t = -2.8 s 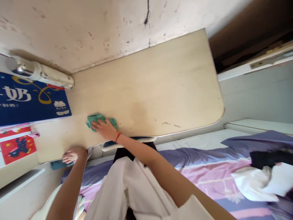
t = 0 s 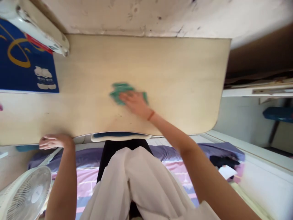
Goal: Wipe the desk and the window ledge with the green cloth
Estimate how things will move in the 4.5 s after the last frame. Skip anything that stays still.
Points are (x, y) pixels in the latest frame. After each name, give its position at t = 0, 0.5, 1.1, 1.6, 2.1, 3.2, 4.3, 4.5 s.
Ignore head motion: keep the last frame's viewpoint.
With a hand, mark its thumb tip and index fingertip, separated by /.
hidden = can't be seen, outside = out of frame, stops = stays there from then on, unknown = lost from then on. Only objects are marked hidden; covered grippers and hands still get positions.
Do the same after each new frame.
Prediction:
green cloth: (126, 94) (150, 114) (186, 119) (112, 119) (222, 133) (130, 94) (219, 46) (166, 47)
right hand: (129, 104)/(123, 98) (142, 119)/(144, 109) (179, 126)/(181, 115) (109, 128)/(101, 121) (232, 124)/(225, 122) (127, 103)/(121, 95) (215, 29)/(209, 32) (143, 40)/(149, 36)

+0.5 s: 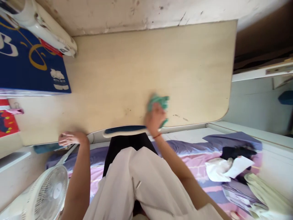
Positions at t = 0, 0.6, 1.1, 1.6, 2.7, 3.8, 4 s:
green cloth: (158, 106) (196, 108) (121, 115) (236, 119) (137, 88) (225, 30) (169, 37)
right hand: (150, 112)/(151, 102) (189, 116)/(189, 105) (120, 123)/(111, 117) (247, 108)/(238, 107) (135, 97)/(128, 90) (219, 12)/(213, 17) (146, 33)/(151, 29)

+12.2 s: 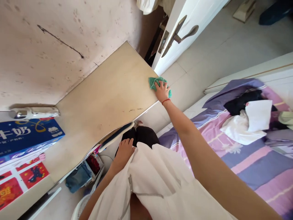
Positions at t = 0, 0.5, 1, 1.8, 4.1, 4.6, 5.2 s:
green cloth: (159, 85) (125, 124) (195, 179) outside hidden outside outside
left hand: (130, 146)/(132, 139) (116, 132)/(122, 130) (200, 181)/(182, 161) outside unknown
right hand: (157, 89)/(155, 83) (125, 120)/(121, 119) unknown

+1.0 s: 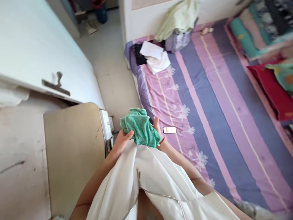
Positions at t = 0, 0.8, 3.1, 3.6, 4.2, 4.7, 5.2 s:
green cloth: (141, 128) (265, 50) hidden outside outside outside outside
left hand: (132, 130)/(134, 127) (270, 43)/(241, 58) unknown

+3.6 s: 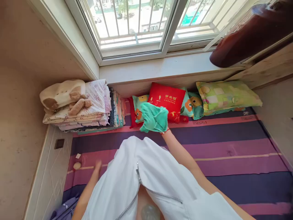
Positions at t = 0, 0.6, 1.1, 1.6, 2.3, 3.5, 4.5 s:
green cloth: (152, 117) (156, 82) (120, 81) (106, 84) (109, 80) (137, 72) (124, 77)
right hand: (159, 108)/(150, 109) (149, 78)/(152, 78) (118, 87)/(113, 84) (100, 88)/(96, 89) (102, 78)/(100, 75) (129, 69)/(135, 67) (118, 79)/(117, 73)

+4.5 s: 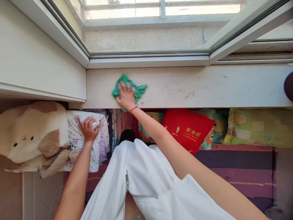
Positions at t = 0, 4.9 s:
green cloth: (129, 92) (249, 95)
right hand: (118, 96)/(118, 84) (237, 98)/(243, 87)

